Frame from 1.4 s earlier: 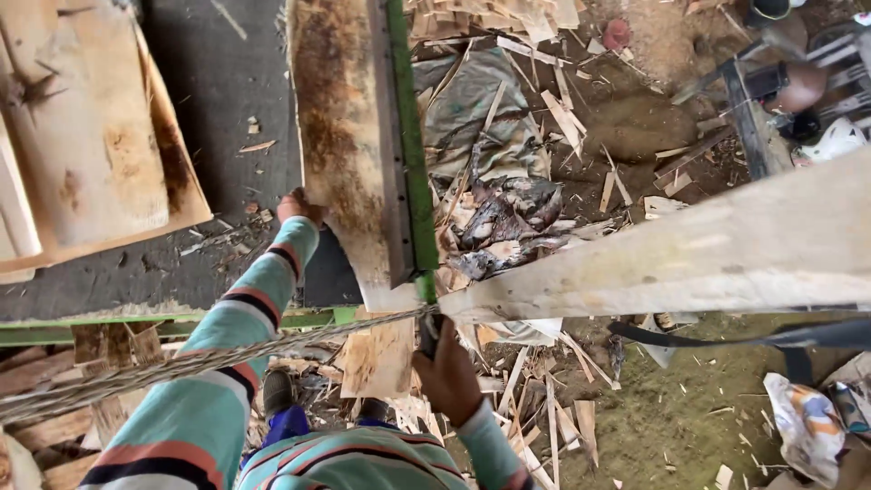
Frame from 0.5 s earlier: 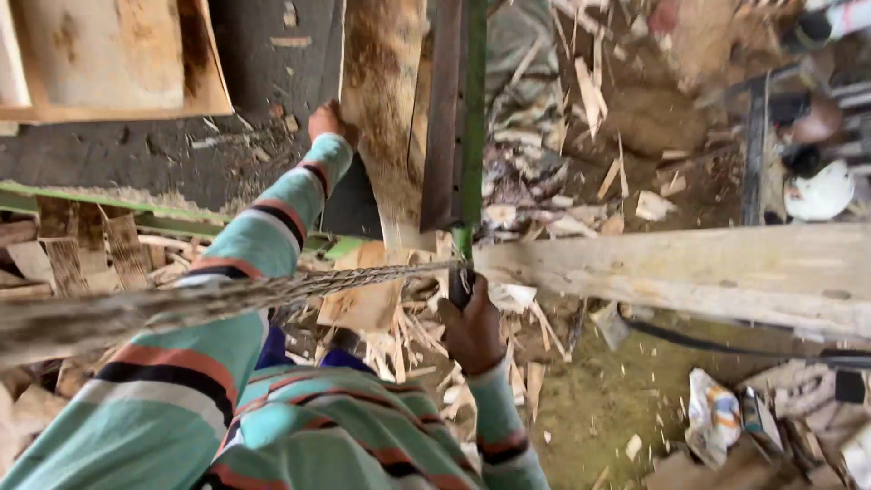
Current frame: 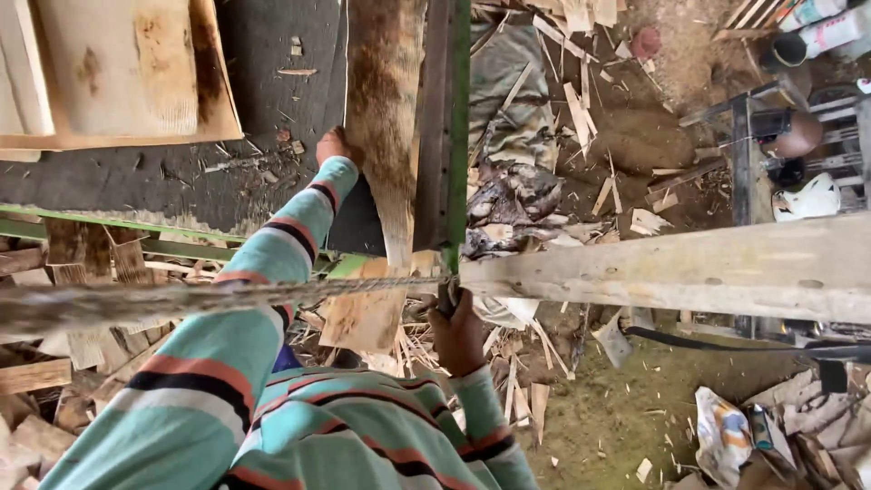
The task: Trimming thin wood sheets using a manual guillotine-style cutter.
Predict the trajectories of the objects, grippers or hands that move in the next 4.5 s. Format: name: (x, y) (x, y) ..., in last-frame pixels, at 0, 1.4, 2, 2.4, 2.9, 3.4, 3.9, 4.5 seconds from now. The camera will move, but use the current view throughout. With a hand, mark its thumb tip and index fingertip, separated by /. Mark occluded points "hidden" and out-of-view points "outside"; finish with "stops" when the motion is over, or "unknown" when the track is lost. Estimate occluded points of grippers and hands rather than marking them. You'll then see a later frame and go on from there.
green cutter blade arm with black handle: (449, 150) (484, 129) (493, 126) (497, 130) (482, 132) stops
long stained wood veneer sheet: (384, 109) (388, 106) (375, 117) (408, 160) (417, 153) (418, 135) stops
left hand: (349, 148)/(344, 140) (414, 212)/(382, 168) (339, 192)/(338, 186) (377, 236)/(365, 205) (396, 203)/(384, 175) (406, 194)/(393, 168) stops
right hand: (432, 310)/(450, 297) (465, 318)/(482, 302) (475, 326)/(487, 311) (481, 325)/(502, 298) (466, 322)/(490, 292) (455, 320)/(471, 294) (452, 315)/(460, 297) (457, 309)/(472, 285)

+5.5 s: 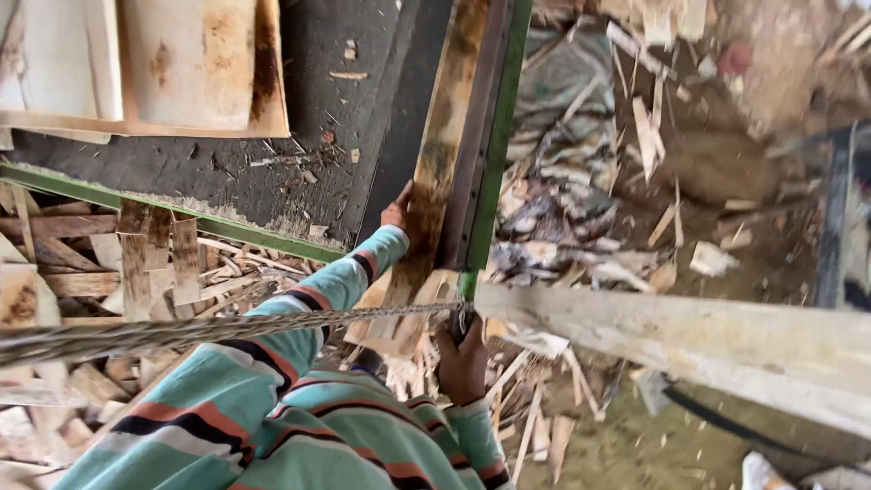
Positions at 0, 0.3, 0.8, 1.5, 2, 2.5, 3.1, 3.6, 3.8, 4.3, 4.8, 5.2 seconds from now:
green cutter blade arm with black handle: (489, 161) (471, 156) (484, 156) (486, 159) (469, 153) (469, 153) (469, 153) (469, 153) (469, 153) (469, 153) (469, 153) (489, 157)
long stained wood veneer sheet: (435, 157) (423, 153) (424, 160) (362, 167) (313, 175) (242, 153) outside (152, 50) (288, 93) (396, 134) (404, 154) (419, 149)
left hand: (420, 208)/(410, 177) (410, 215)/(395, 166) (401, 212)/(399, 177) (282, 225)/(283, 220) (208, 235)/(217, 223) (61, 222)/(26, 164) (94, 185)/(115, 184) (66, 63)/(87, 81) (222, 92)/(242, 89) (334, 271)/(338, 256) (352, 263)/(345, 239) (373, 242)/(362, 214)
right hand: (442, 327)/(457, 312) (426, 324)/(450, 308) (445, 332)/(467, 314) (443, 336)/(480, 315) (334, 259)/(358, 219) (278, 163)/(276, 150) outside (283, 239)/(350, 200) (346, 259)/(384, 239) (376, 250)/(385, 244) (459, 327)/(446, 311) (457, 337)/(465, 330)

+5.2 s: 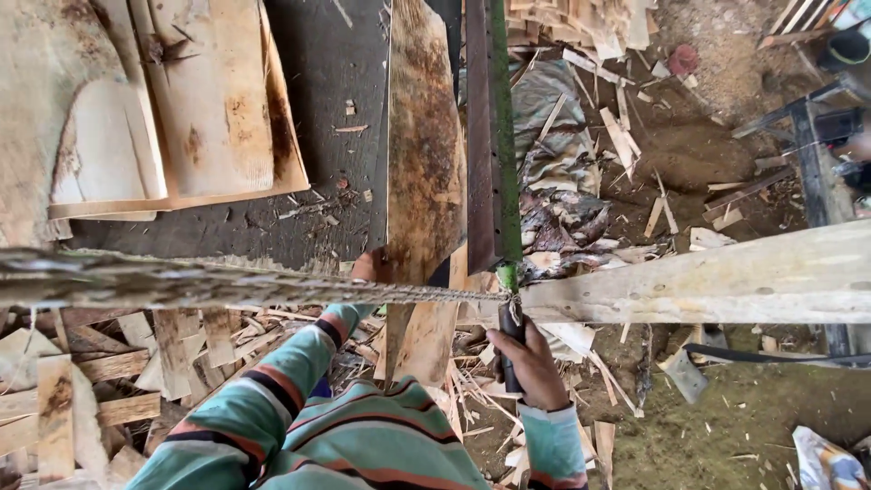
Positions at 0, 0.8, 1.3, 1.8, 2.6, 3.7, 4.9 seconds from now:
green cutter blade arm with black handle: (495, 163) (466, 142) (455, 150) (448, 148) (445, 156) (462, 158) (473, 176)
long stained wood veneer sheet: (425, 170) (420, 147) (422, 141) (419, 139) (421, 139) (423, 134) (333, 164)
left hand: (394, 262)/(381, 237) (408, 221)/(393, 187) (403, 205)/(399, 176) (401, 204)/(399, 174) (411, 198)/(404, 186) (409, 180)/(395, 164) (304, 140)/(310, 132)
right hand: (492, 330)/(498, 323) (459, 317)/(469, 307) (443, 322)/(451, 311) (438, 320)/(449, 311) (424, 329)/(431, 320) (449, 309)/(466, 297) (411, 331)/(407, 323)

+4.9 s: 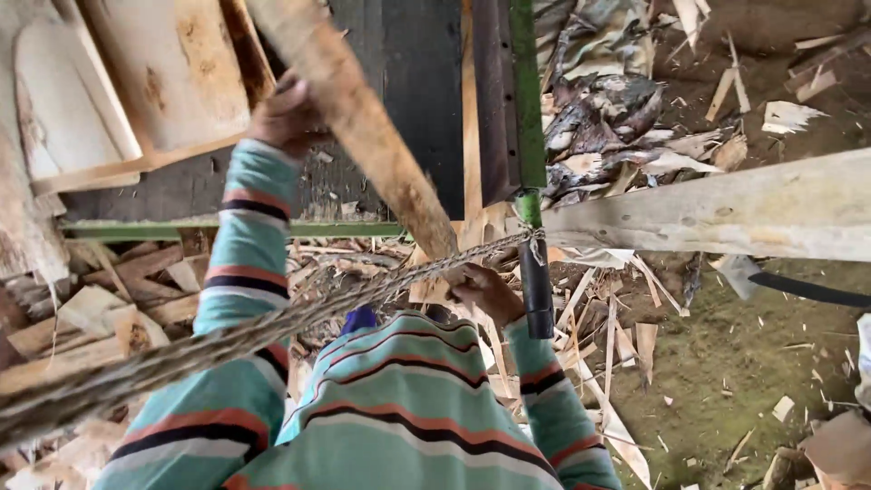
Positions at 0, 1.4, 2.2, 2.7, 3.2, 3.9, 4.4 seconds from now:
green cutter blade arm with black handle: (514, 102) (506, 84) (499, 69) (507, 91) (548, 89) (536, 61) (504, 70)
long stained wood veneer sheet: (347, 109) (198, 77) (284, 160) (234, 131) (183, 101) (135, 99) (273, 198)
left hand: (308, 85)/(314, 73) (281, 128)/(279, 117) (230, 240)/(250, 226) unknown
right hand: (455, 285)/(450, 276) (504, 269)/(516, 258) (502, 268)/(517, 261) (507, 266)/(525, 255) (551, 269)/(573, 262) (542, 251)/(546, 250) (442, 354)/(442, 349)

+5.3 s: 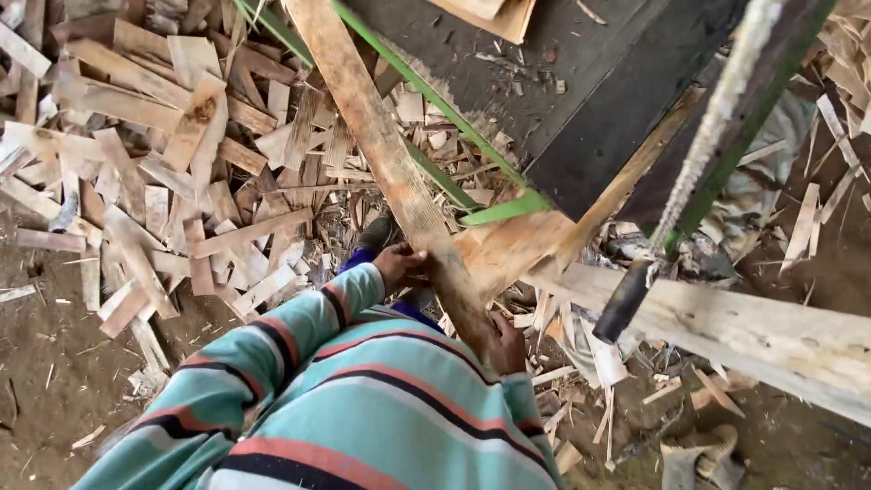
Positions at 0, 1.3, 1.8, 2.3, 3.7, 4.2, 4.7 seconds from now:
bunch of veneer offcuts: hidden hidden hidden hidden (525, 261) (525, 261) (500, 255)
left hand: (422, 257)/(429, 256) (395, 218)/(396, 198) (609, 369)/(641, 343) (540, 331)/(565, 319) unknown
right hand: (483, 330)/(487, 320) (421, 278)/(426, 276) (469, 302)/(470, 299) (484, 302)/(480, 298) (487, 256)/(489, 256) (518, 238)/(521, 234) (467, 281)/(471, 277)

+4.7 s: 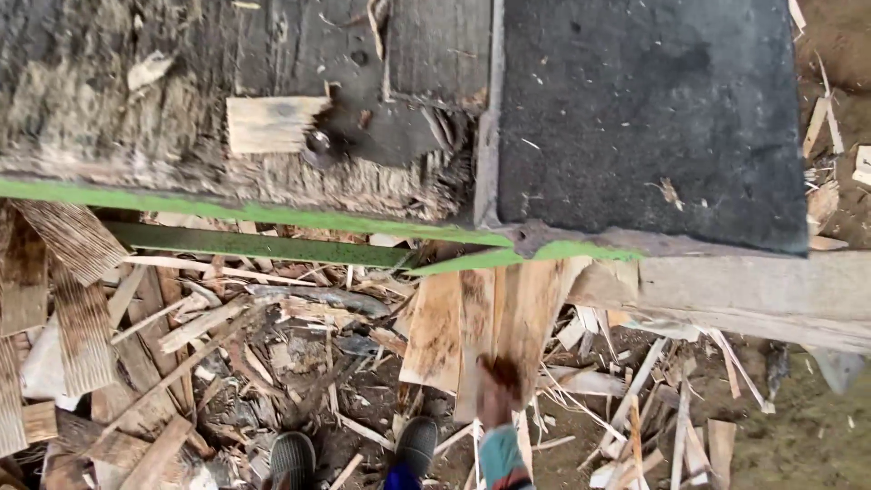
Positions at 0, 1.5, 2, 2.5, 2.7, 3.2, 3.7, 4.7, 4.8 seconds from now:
bunch of veneer offcuts: (504, 327) (493, 358) (486, 356) (482, 369) (488, 364) (518, 393) outside hidden hidden
left hand: (340, 465)/(305, 416) (453, 338)/(463, 328) (471, 340)/(472, 332) (460, 341)/(463, 332) (465, 357)/(470, 349) (489, 434)/(495, 429) outside unknown
right hand: (483, 393)/(483, 380) (482, 269)/(488, 261) (471, 263)/(478, 256) (479, 333)/(496, 318) (485, 385)/(511, 370) (497, 472)/(501, 458) outside unknown

